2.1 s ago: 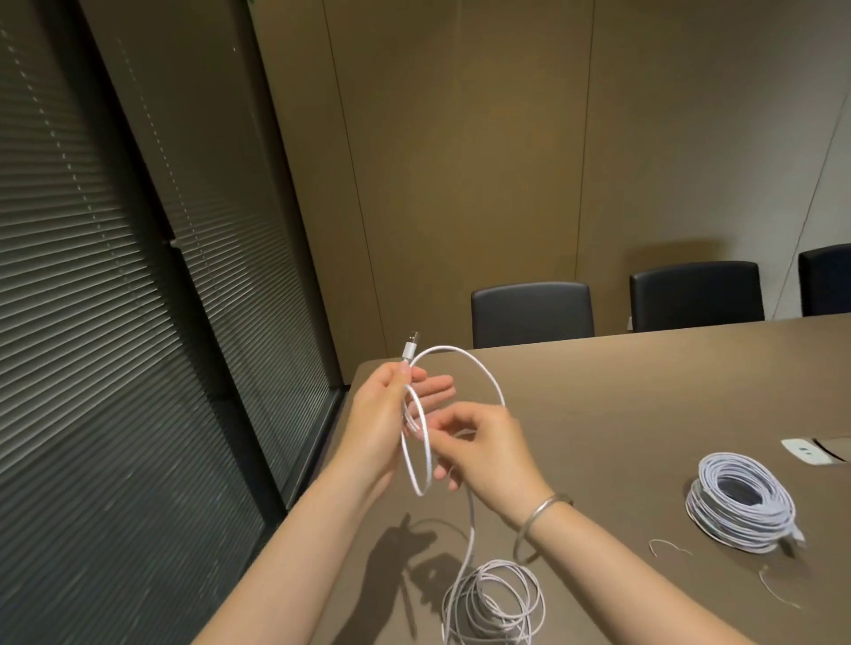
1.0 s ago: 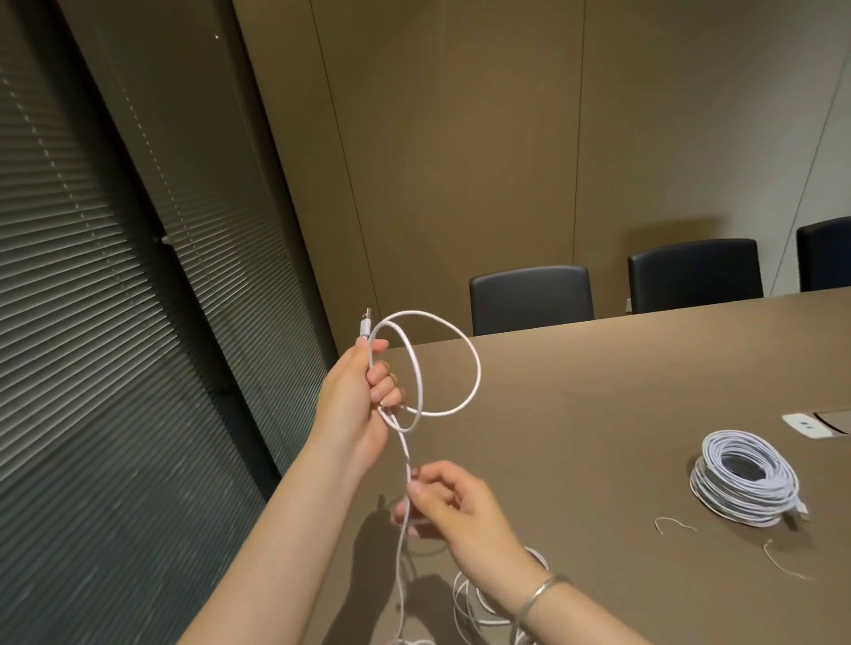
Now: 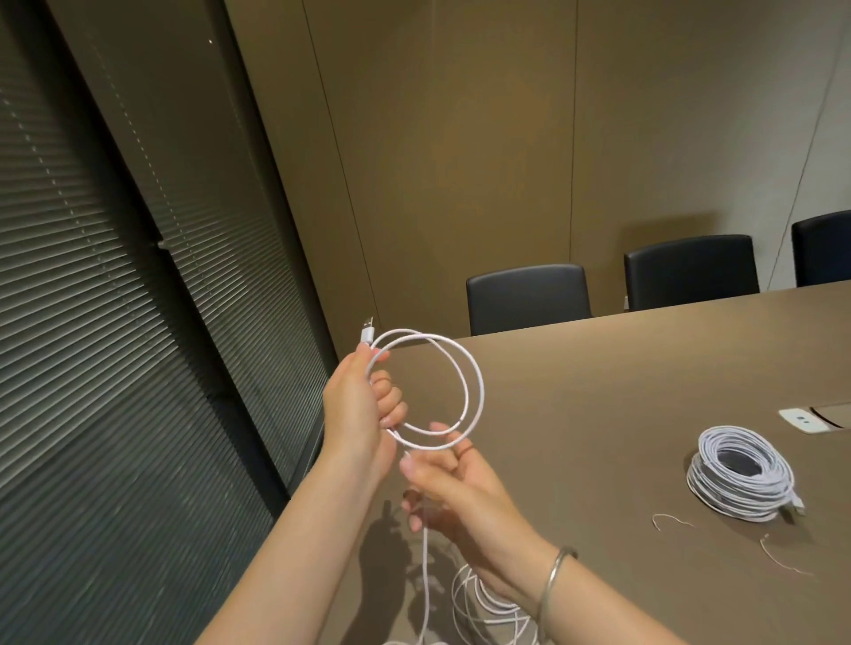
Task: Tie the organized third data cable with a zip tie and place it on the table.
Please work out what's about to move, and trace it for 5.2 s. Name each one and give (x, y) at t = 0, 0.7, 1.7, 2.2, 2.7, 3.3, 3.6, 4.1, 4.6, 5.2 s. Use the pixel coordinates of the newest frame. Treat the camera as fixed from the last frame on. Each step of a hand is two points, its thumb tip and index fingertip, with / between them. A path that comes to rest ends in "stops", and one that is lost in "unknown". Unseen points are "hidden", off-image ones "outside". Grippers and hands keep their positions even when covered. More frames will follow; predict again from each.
white USB data cable: (424, 391) (424, 395) (361, 380) (430, 386) (388, 329) (330, 340) (390, 376) (422, 366) (358, 321) (342, 349)
left hand: (372, 346)/(385, 359) (367, 343)/(377, 379) (321, 331)/(329, 356) (424, 350)/(442, 382) (334, 294)/(344, 321) (289, 293)/(298, 317) (376, 328)/(387, 356) (407, 336)/(426, 364) (307, 284)/(311, 304) (309, 306)/(319, 334)
right hand: (390, 480)/(411, 436) (444, 423)/(438, 442) (498, 375)/(479, 370) (404, 403)/(405, 354) (422, 457)/(431, 455) (521, 406)/(505, 411) (451, 354)/(442, 342) (411, 366)/(409, 333) (433, 461)/(445, 480) (529, 386)/(512, 382)

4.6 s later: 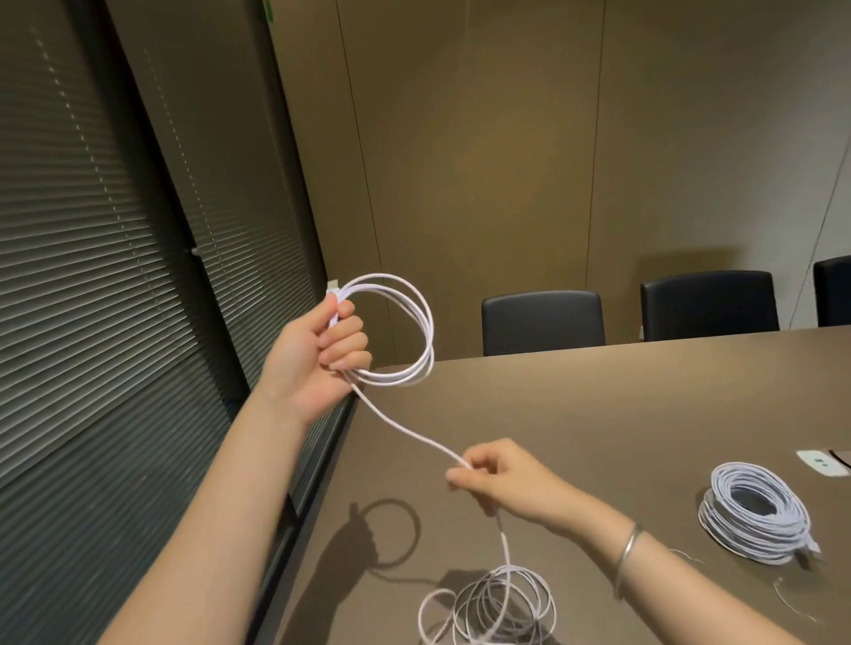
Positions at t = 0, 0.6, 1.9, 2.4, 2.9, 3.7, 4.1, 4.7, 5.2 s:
white USB data cable: (384, 332) (366, 359) (425, 347) (369, 333) (374, 356) (437, 371) (427, 349) (352, 307) (350, 343)
left hand: (340, 296)/(343, 315) (340, 316)/(348, 342) (390, 313)/(402, 337) (326, 281)/(331, 306) (360, 306)/(367, 339) (430, 342)/(458, 359) (392, 317)/(412, 336) (293, 271)/(308, 289) (321, 293)/(337, 322)
right hand: (446, 472)/(457, 491) (541, 406)/(525, 401) (430, 436)/(452, 405) (504, 442)/(523, 467) (511, 371)/(502, 374) (420, 391)/(423, 351) (427, 407)/(456, 379) (472, 450)/(503, 477) (506, 364)/(496, 379)

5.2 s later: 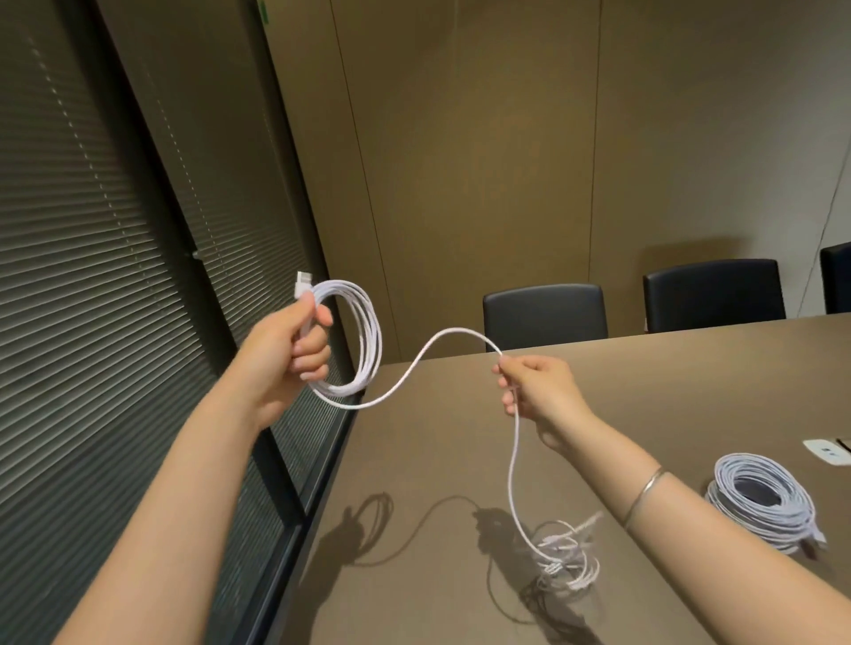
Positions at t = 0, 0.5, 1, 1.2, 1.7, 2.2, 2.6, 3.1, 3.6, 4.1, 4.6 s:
white USB data cable: (343, 343) (439, 370) (428, 391) (426, 388) (441, 389) (392, 330) (325, 334) (392, 373) (411, 370) (406, 379) (419, 383)
left hand: (312, 294)/(328, 322) (405, 333)/(427, 359) (390, 340)/(409, 369) (381, 323)/(403, 363) (402, 336)/(401, 368) (339, 287)/(346, 314) (276, 286)/(282, 317) (364, 324)/(376, 349) (367, 328)/(380, 359) (361, 318)/(372, 358) (380, 329)/(383, 365)
right hand: (501, 360)/(491, 375) (407, 346)/(406, 371) (457, 332)/(443, 343) (457, 331)/(463, 319) (469, 337)/(456, 356) (434, 540)/(443, 541) (507, 445)/(529, 449) (439, 357)/(442, 361) (403, 380)/(402, 387) (455, 353)/(458, 340) (458, 343)/(450, 347)

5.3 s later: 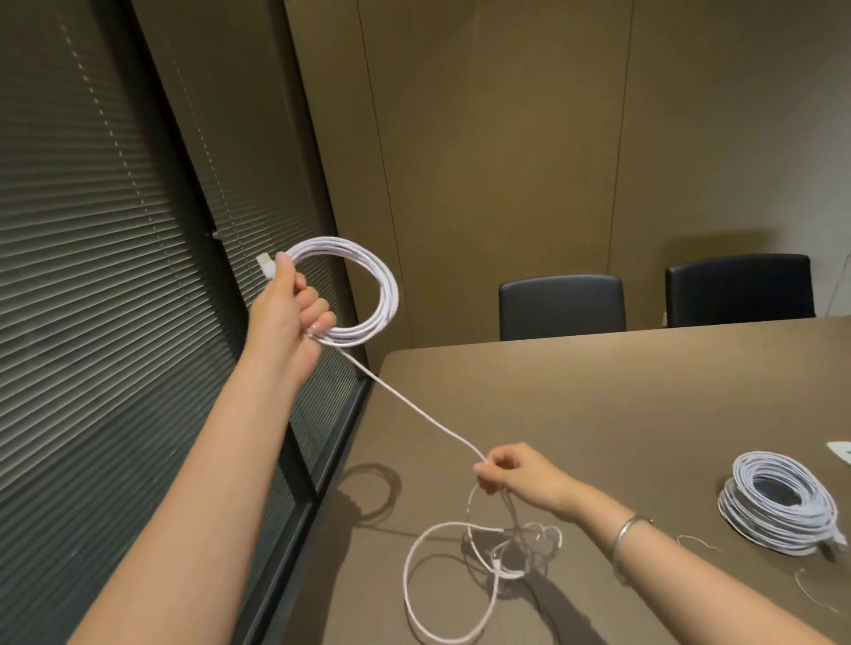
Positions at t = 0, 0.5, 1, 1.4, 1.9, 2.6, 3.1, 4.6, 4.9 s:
white USB data cable: (342, 293) (372, 337) (442, 380) (453, 398) (447, 398) (441, 374) (400, 334) (357, 355) (416, 344)
left hand: (281, 254)/(298, 285) (339, 285)/(340, 316) (420, 323)/(438, 348) (418, 328)/(425, 365) (421, 312)/(409, 366) (409, 304)/(394, 357) (359, 266)/(347, 319) (312, 297)/(303, 346) (364, 283)/(354, 338)
right hand: (474, 468)/(484, 485) (472, 357)/(467, 362) (418, 361)/(427, 369) (450, 336)/(441, 344) (471, 351)/(465, 368) (459, 377)/(453, 360) (457, 474)/(464, 469) (547, 490)/(555, 463) (434, 538)/(422, 496)

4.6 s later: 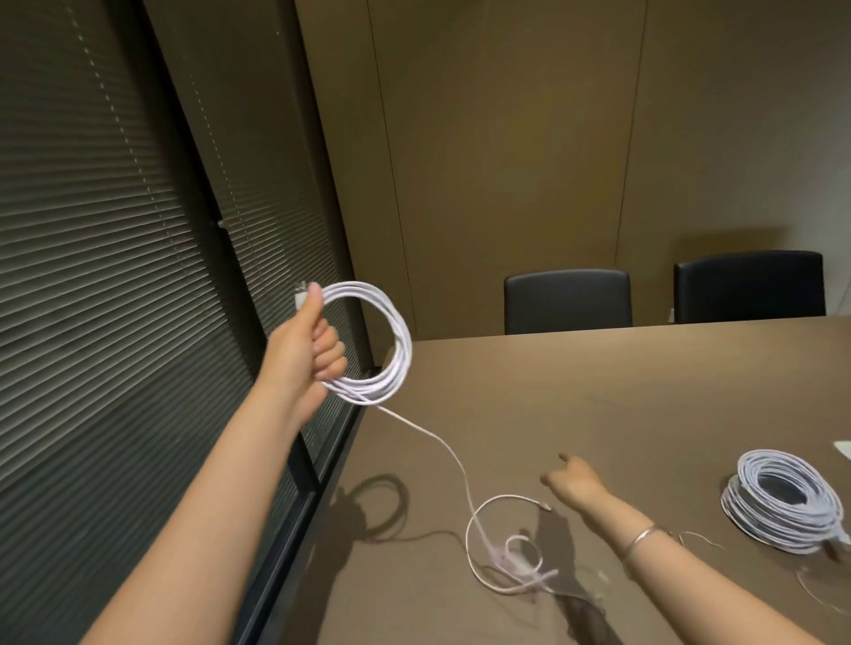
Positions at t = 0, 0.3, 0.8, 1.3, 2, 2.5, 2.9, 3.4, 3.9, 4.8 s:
white USB data cable: (362, 344) (421, 334) (358, 327) (417, 344) (449, 338) (447, 356) (454, 367) (436, 318) (332, 269) (353, 340)
left hand: (317, 285)/(307, 335) (369, 272)/(358, 328) (311, 269)/(307, 322) (397, 292)/(384, 336) (411, 281)/(392, 335) (402, 294)/(409, 331) (404, 297)/(417, 347) (378, 260)/(383, 310) (258, 214)/(275, 262) (318, 280)/(314, 323)
right hand: (549, 484)/(558, 457) (436, 528)/(424, 487) (511, 410)/(525, 425) (450, 334)/(448, 316) (453, 348)/(480, 320) (476, 357)/(453, 321) (487, 312)/(486, 334) (413, 439)/(409, 398) (496, 443)/(509, 457) (489, 380)/(502, 414)

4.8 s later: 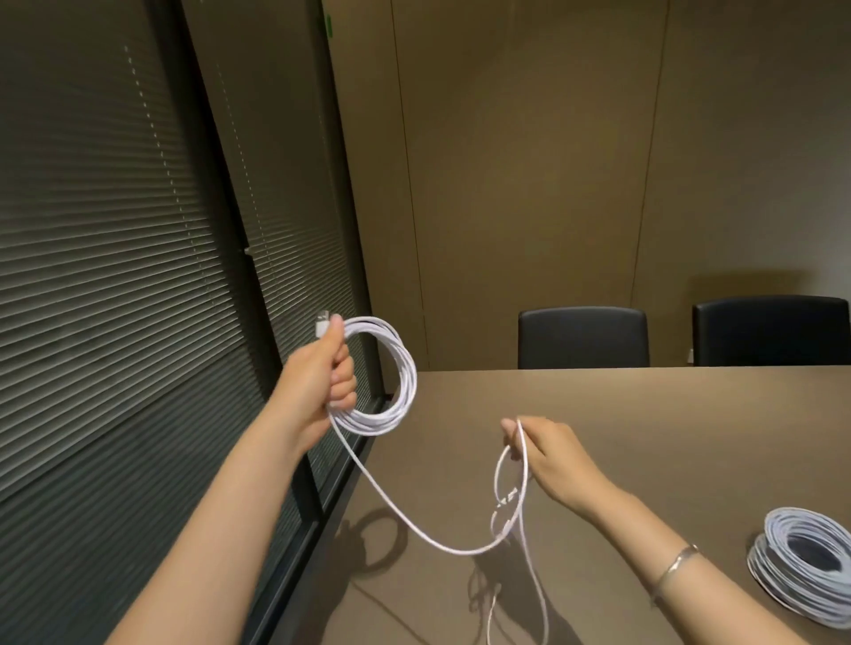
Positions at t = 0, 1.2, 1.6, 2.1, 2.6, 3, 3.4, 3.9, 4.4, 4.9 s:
white USB data cable: (370, 376) (403, 399) (395, 391) (356, 378) (424, 408) (452, 424) (460, 427) (458, 416) (411, 375) (368, 367)
left hand: (340, 317)/(334, 359) (359, 337)/(352, 376) (350, 335)/(347, 372) (309, 317)/(306, 355) (391, 343)/(383, 380) (422, 353)/(420, 394) (435, 360)/(428, 404) (431, 353)/(411, 396) (365, 321)/(365, 363) (318, 315)/(313, 358)
right hand: (503, 422)/(515, 458) (525, 454)/(518, 461) (538, 462)/(540, 471) (580, 449)/(588, 459) (471, 391)/(459, 401) (485, 374)/(461, 384) (489, 365)/(484, 386) (516, 353)/(468, 388) (423, 476)/(429, 511) (464, 498)/(476, 527)

